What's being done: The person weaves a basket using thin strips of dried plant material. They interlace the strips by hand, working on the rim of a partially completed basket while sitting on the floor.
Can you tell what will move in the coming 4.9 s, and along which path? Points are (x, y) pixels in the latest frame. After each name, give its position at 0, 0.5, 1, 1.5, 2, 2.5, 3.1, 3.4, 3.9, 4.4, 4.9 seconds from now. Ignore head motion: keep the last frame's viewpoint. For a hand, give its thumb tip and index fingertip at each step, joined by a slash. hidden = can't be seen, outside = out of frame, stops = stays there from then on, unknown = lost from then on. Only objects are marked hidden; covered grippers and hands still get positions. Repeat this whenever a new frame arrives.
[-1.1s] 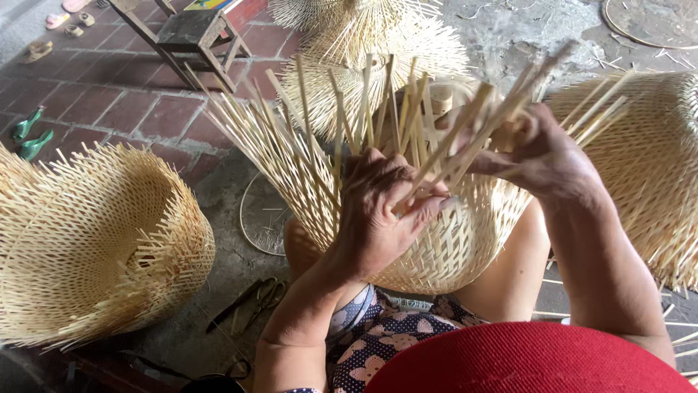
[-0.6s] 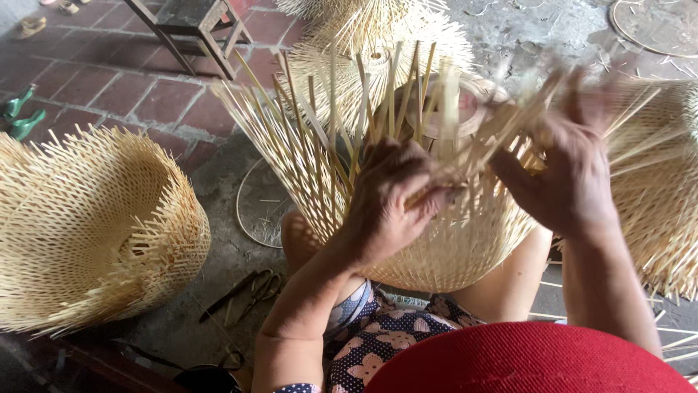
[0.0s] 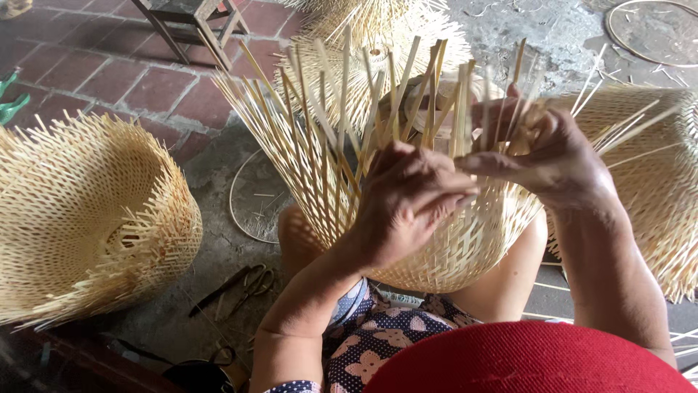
partially woven bamboo basket: (420, 191) (419, 185) (409, 190) (405, 191) (407, 186) (417, 188) (418, 188) (415, 190) (413, 189) (414, 187) (412, 182)
left hand: (471, 201)/(465, 188) (459, 185)/(458, 182) (450, 174)/(438, 163) (446, 175)/(436, 147) (409, 154)/(394, 110) (451, 186)/(439, 150) (456, 196)/(443, 186) (453, 189)/(440, 179) (443, 181)/(433, 164) (445, 176)/(435, 158) (397, 163)/(384, 128)
right hand: (486, 175)/(493, 158) (476, 148)/(480, 110) (470, 150)/(503, 146) (462, 139)/(471, 125) (501, 146)/(507, 152) (499, 155)/(511, 160) (484, 164)/(485, 124) (477, 162)/(494, 155) (465, 150)/(479, 137) (452, 151)/(466, 145) (458, 139)/(462, 130)

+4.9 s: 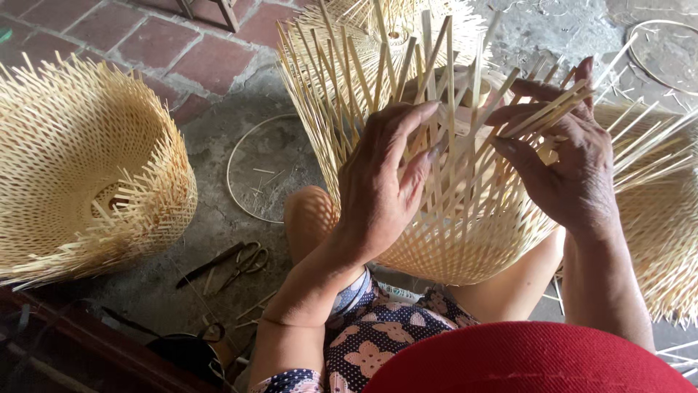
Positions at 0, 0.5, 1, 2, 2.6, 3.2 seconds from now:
left hand: (430, 153)/(426, 114) (454, 172)/(446, 161) (452, 165)/(446, 147) (441, 180)/(436, 170) (468, 180)/(460, 151) (463, 176)/(455, 153)
right hand: (495, 136)/(502, 127) (494, 142)/(509, 136) (482, 137)/(489, 125) (522, 153)/(537, 156) (505, 143)/(523, 130) (510, 151)/(517, 138)

